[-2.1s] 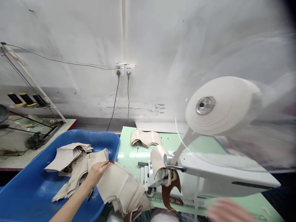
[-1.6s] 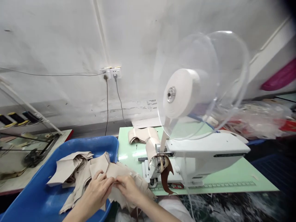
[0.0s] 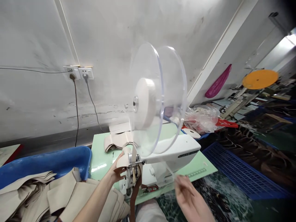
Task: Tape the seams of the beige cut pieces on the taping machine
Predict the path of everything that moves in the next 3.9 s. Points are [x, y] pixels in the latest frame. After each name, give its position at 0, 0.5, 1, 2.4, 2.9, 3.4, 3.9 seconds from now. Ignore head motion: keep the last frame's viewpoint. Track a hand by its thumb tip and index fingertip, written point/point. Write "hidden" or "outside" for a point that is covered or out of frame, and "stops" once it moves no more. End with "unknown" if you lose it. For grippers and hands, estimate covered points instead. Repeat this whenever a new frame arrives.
beige cut piece: hidden [125, 140] [124, 133] [118, 139] stops
beige cut piece: [105, 200] [105, 200] [105, 200] [105, 200] [105, 200] [120, 218] [151, 217]

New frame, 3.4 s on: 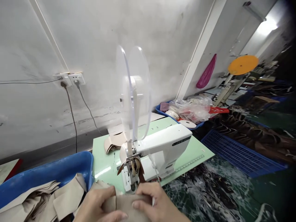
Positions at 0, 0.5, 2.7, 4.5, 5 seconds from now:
beige cut piece: [127, 154] [127, 154] [127, 154] [124, 141] [121, 129]
beige cut piece: [127, 208] [156, 203] [164, 205] [133, 157] [133, 157]
beige cut piece: hidden [108, 215] [103, 183] [97, 183] hidden
left hand: [123, 205]/[114, 207] [112, 178]/[122, 186] [106, 178]/[107, 174] [124, 139]/[125, 144] [123, 123]/[124, 127]
right hand: [132, 203]/[139, 205] [157, 171]/[158, 178] [157, 201]/[152, 204] unknown

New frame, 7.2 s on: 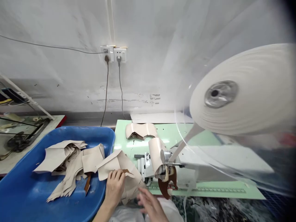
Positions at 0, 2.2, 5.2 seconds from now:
beige cut piece: [158, 155] [158, 155] [142, 123]
beige cut piece: [121, 173] outside [156, 153]
left hand: [122, 177]/[126, 176] outside [134, 119]/[136, 116]
right hand: [140, 159]/[142, 156] outside [163, 126]/[164, 126]

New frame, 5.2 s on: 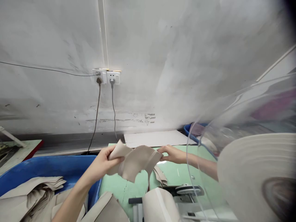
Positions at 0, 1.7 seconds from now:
beige cut piece: [136, 160] [144, 175]
beige cut piece: [106, 211] outside
right hand: [161, 160]/[162, 160] outside

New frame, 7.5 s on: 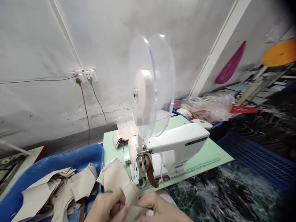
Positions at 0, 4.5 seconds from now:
beige cut piece: [132, 202] [142, 150]
beige cut piece: [113, 176] [118, 184]
left hand: [133, 205]/[126, 209] [117, 183]/[118, 176]
right hand: [135, 217]/[135, 219] [127, 193]/[128, 177]

